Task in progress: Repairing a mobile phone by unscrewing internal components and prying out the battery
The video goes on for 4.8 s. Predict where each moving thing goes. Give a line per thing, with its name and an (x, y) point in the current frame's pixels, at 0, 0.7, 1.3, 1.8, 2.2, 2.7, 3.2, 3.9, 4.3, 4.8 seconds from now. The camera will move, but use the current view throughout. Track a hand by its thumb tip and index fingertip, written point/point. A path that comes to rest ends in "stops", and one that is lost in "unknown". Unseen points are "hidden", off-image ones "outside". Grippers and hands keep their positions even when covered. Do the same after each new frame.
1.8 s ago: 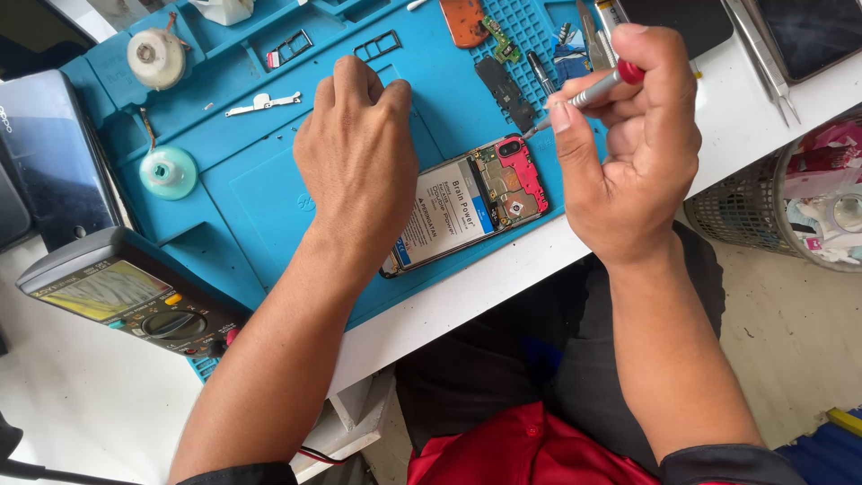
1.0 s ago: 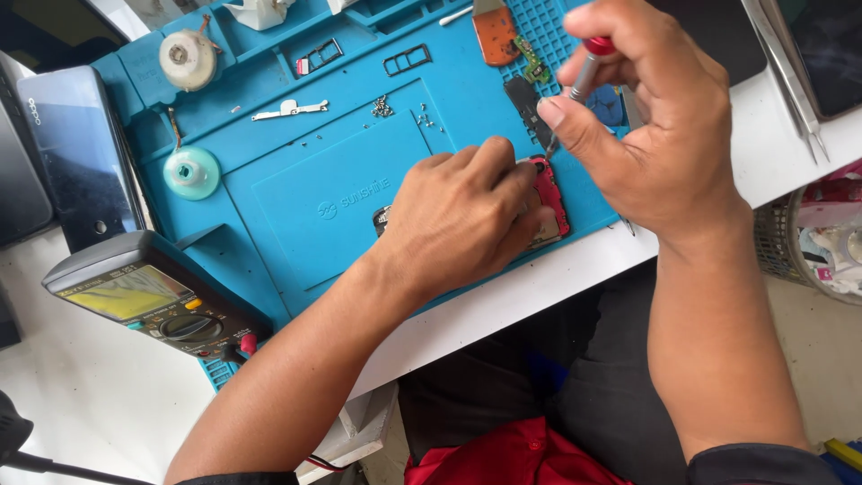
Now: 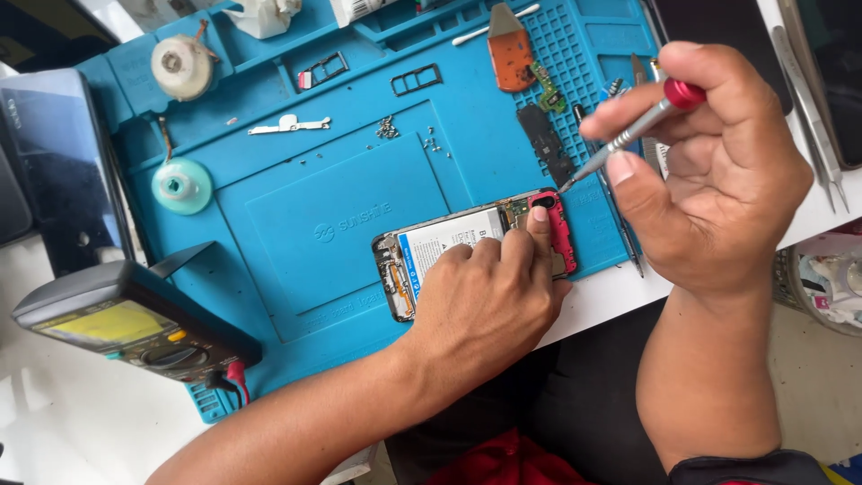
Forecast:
silver precision screwdriver with red cap: (633, 133) (638, 136) (645, 139) (631, 140) (632, 145) (635, 137) (642, 140) (620, 150) (618, 148) (607, 155)
left hand: (564, 275)/(542, 206) (561, 271)/(543, 206) (533, 218)/(521, 217) (533, 218)/(520, 222) (526, 219)/(520, 220) (530, 220)/(523, 216) (521, 207)/(521, 199) (429, 169)/(456, 192) (380, 156)/(404, 160) (394, 166)/(414, 168)
right hand: (615, 148)/(666, 58) (607, 137)/(681, 63) (630, 142)/(709, 56) (588, 151)/(674, 73) (607, 164)/(666, 78) (599, 146)/(690, 54) (603, 156)/(721, 58) (588, 163)/(665, 80) (579, 160)/(650, 89) (565, 155)/(625, 108)

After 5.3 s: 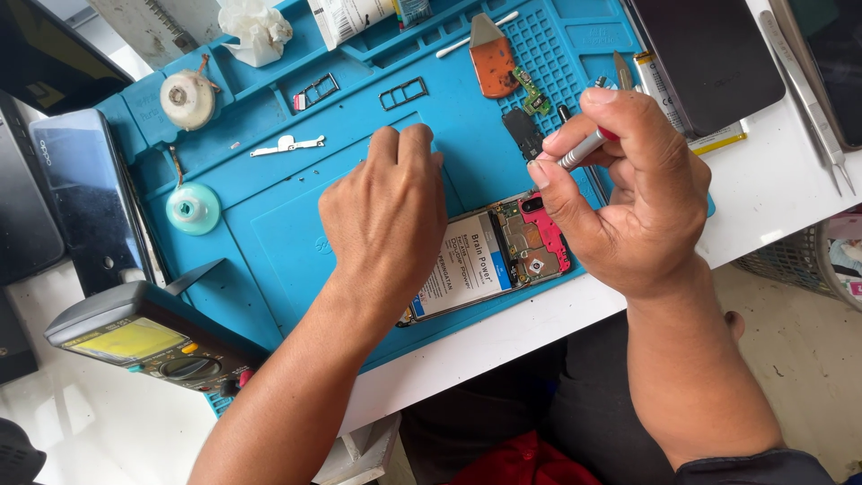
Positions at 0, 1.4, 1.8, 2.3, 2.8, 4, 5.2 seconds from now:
silver precision screwdriver with red cap: (579, 152) (580, 152) (582, 150) (574, 160) (564, 170) (570, 156) (572, 152)
left hand: (424, 151)/(417, 166) (494, 208)/(485, 219) stops
right hand: (540, 155)/(591, 102) (544, 158)/(587, 111) (552, 147)/(602, 97) (543, 167)/(581, 126) (551, 183)/(578, 133) (541, 175)/(590, 119) (547, 183)/(597, 97)

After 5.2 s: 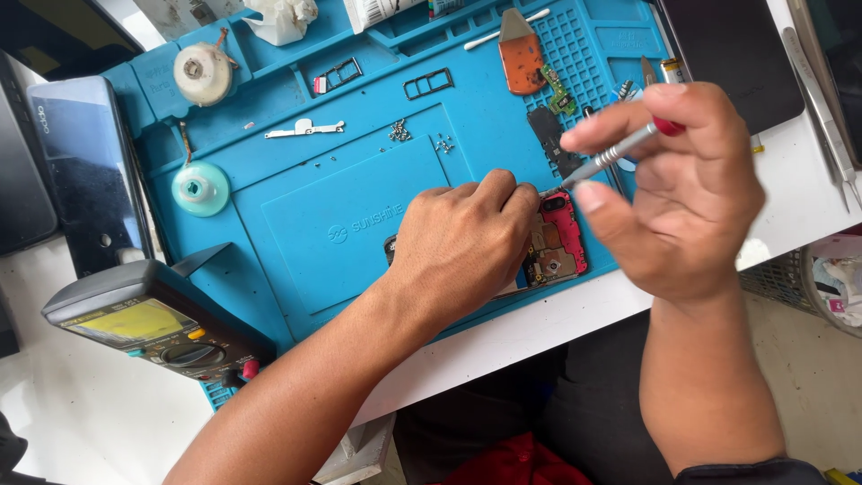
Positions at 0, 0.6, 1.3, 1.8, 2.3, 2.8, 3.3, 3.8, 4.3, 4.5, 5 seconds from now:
silver precision screwdriver with red cap: (616, 152) (626, 151) (696, 142) (634, 246) (614, 250) (599, 241) (604, 252) (609, 250) (609, 252) (608, 254) (618, 194)
red plastic motherboard cover: (567, 229) (567, 229) (567, 229) (567, 229) (565, 223) (565, 225) (567, 223) (568, 222) (565, 221) (563, 222) (564, 155)
left hand: (513, 211)/(510, 219) (511, 206)/(510, 215) (426, 161)/(443, 176) (519, 207)/(509, 217) (520, 225)/(524, 222) (529, 220)/(523, 225) (521, 217)/(520, 229) (522, 220)/(521, 227) (531, 216)/(518, 227) (537, 213)/(519, 223) (561, 227)/(521, 237)
right hand: (584, 182)/(651, 97) (601, 162)/(663, 95) (673, 142)/(830, 68) (594, 240)/(588, 204) (578, 240)/(576, 224) (567, 236)/(579, 226) (575, 236)/(585, 220) (570, 235)/(592, 220) (584, 251)/(591, 226) (583, 253)/(591, 238) (589, 178)/(596, 173)

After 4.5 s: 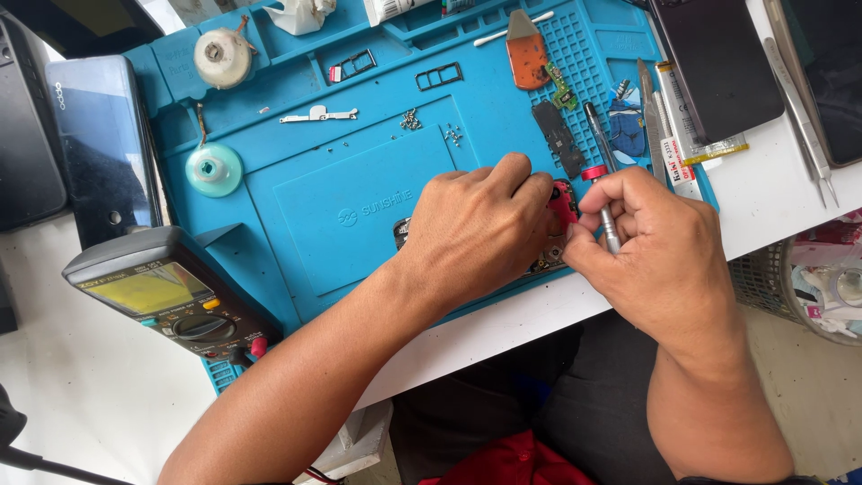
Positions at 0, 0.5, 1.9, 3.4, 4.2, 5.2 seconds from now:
silver precision screwdriver with red cap: (610, 230) (620, 171) (628, 152) (625, 177) stops
red plastic motherboard cover: (564, 209) (566, 145) (502, 83) stops
left hand: (542, 197)/(524, 206) (565, 208)/(527, 218) (562, 234)/(536, 234) (567, 235)/(543, 204) (551, 293)/(545, 199) (528, 295)/(528, 238)
right hand: (584, 235)/(593, 220) (591, 163)/(598, 158) (605, 160)/(598, 136) (643, 225)/(669, 159) (617, 209)/(629, 189) (610, 328)/(598, 209)

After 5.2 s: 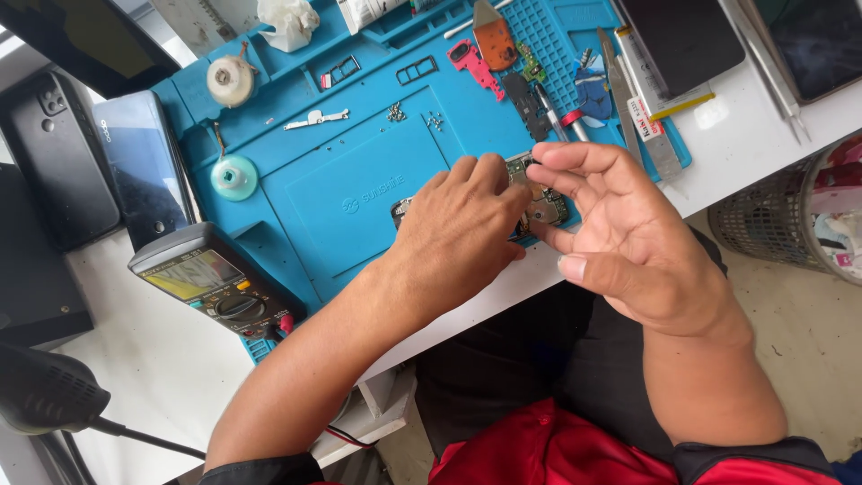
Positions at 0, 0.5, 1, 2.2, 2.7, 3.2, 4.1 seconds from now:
left hand: (520, 257)/(513, 205) (517, 245)/(524, 209) (513, 244)/(523, 204) (515, 249)/(518, 213) (483, 269)/(506, 220) (503, 270)/(527, 209) (508, 262)/(530, 210)
right hand: (570, 263)/(553, 165) (609, 210)/(574, 134) (611, 231)/(575, 147) (618, 218)/(590, 143) (592, 213)/(597, 137) (549, 197)/(552, 116) (578, 174)/(577, 110)

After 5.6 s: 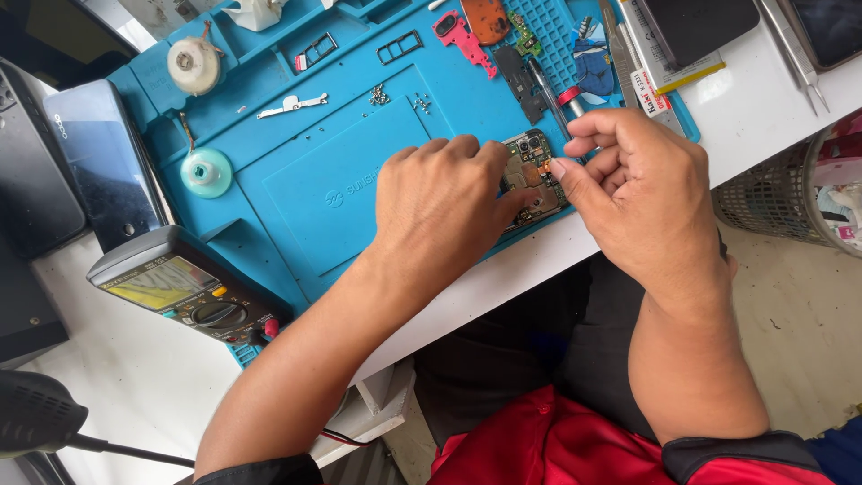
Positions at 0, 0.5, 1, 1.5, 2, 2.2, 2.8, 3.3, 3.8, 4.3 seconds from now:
phone motherboard: (533, 179) (533, 179) (533, 179) (533, 179) (533, 179) (533, 179) (533, 179) (507, 164) (518, 172) (626, 174)
left hand: (534, 198)/(484, 177) (495, 194)/(487, 150) (477, 201)/(488, 150) (459, 209)/(489, 154) (491, 212)/(489, 153) (497, 215)/(488, 151) (490, 216)/(487, 150) (486, 214)/(490, 149) (497, 223)/(490, 148) (497, 215)/(491, 147)
right hand: (554, 161)/(572, 129) (524, 195)/(542, 120) (513, 182)/(539, 122) (520, 186)/(544, 128) (505, 197)/(532, 134) (489, 192)/(534, 132) (478, 178)/(531, 131) (487, 190)/(530, 134) (527, 199)/(538, 152) (649, 187)/(609, 120)

